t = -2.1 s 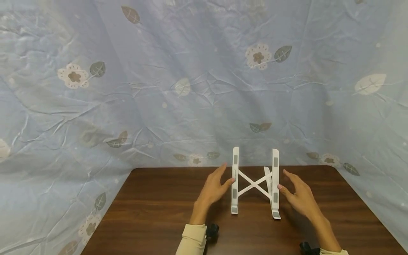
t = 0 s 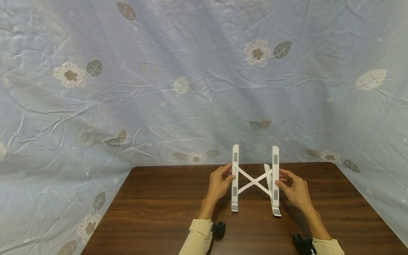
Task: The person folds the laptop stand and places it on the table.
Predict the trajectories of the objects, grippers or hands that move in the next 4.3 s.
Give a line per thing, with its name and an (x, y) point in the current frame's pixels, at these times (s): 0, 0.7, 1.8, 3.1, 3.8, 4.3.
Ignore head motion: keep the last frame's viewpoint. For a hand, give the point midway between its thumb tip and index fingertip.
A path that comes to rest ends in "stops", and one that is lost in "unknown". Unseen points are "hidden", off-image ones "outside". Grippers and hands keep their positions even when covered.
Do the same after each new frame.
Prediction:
left hand: (226, 168) (230, 168) (233, 169) (240, 171) stops
right hand: (268, 174) (265, 174) (261, 174) (252, 175) stops

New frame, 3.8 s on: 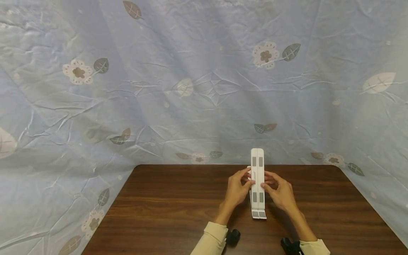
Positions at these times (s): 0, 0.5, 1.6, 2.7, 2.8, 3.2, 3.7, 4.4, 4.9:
white folding laptop stand: (258, 183) (258, 184) (258, 184) (257, 184) (257, 184) (253, 185) (250, 186) (247, 190) (246, 193)
left hand: (244, 172) (244, 172) (244, 152) (243, 151) (242, 151) (237, 153) (230, 156) (225, 163) (221, 169)
right hand: (254, 176) (255, 179) (253, 207) (252, 212) (253, 212) (254, 212) (256, 210) (258, 207) (258, 204)

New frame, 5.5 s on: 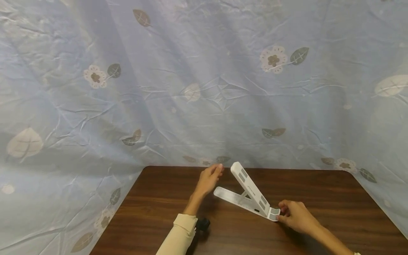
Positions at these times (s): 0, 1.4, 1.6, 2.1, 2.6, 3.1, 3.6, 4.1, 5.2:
white folding laptop stand: (251, 195) (251, 196) (250, 197) (251, 199) (254, 204) (258, 209) (263, 212) (267, 214) (270, 215)
left hand: (216, 165) (214, 184) (214, 188) (217, 202) (226, 216) (234, 229) (243, 241) (252, 254) outside
right hand: (267, 208) (268, 205) (268, 203) (268, 196) (268, 191) (267, 189) (266, 189) (264, 187) (263, 187)

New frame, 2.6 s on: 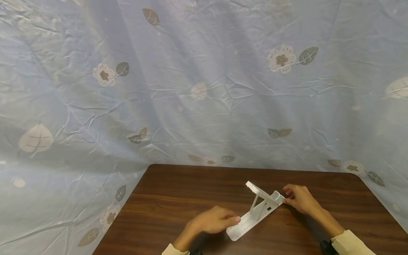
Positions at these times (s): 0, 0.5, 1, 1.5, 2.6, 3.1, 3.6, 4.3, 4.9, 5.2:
white folding laptop stand: (259, 205) (263, 210) (268, 212) (272, 214) stops
left hand: (231, 216) (239, 229) (249, 241) (257, 254) outside (257, 229) (253, 205) (262, 200) (263, 196) (264, 195)

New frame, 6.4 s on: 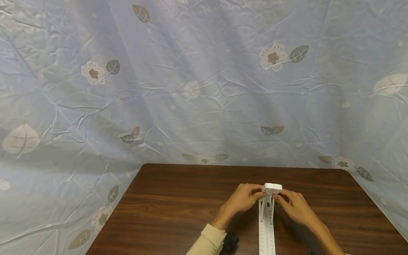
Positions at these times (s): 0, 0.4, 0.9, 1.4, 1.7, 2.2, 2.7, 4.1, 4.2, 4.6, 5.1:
white folding laptop stand: (267, 210) (267, 210) (266, 209) (267, 209) (267, 209) (267, 209) (267, 213) (267, 220) stops
left hand: (258, 189) (257, 188) (255, 186) (257, 187) (255, 185) (254, 182) (255, 187) (257, 207) stops
right hand: (262, 191) (262, 189) (262, 188) (262, 186) (265, 188) (267, 185) (266, 192) (263, 207) stops

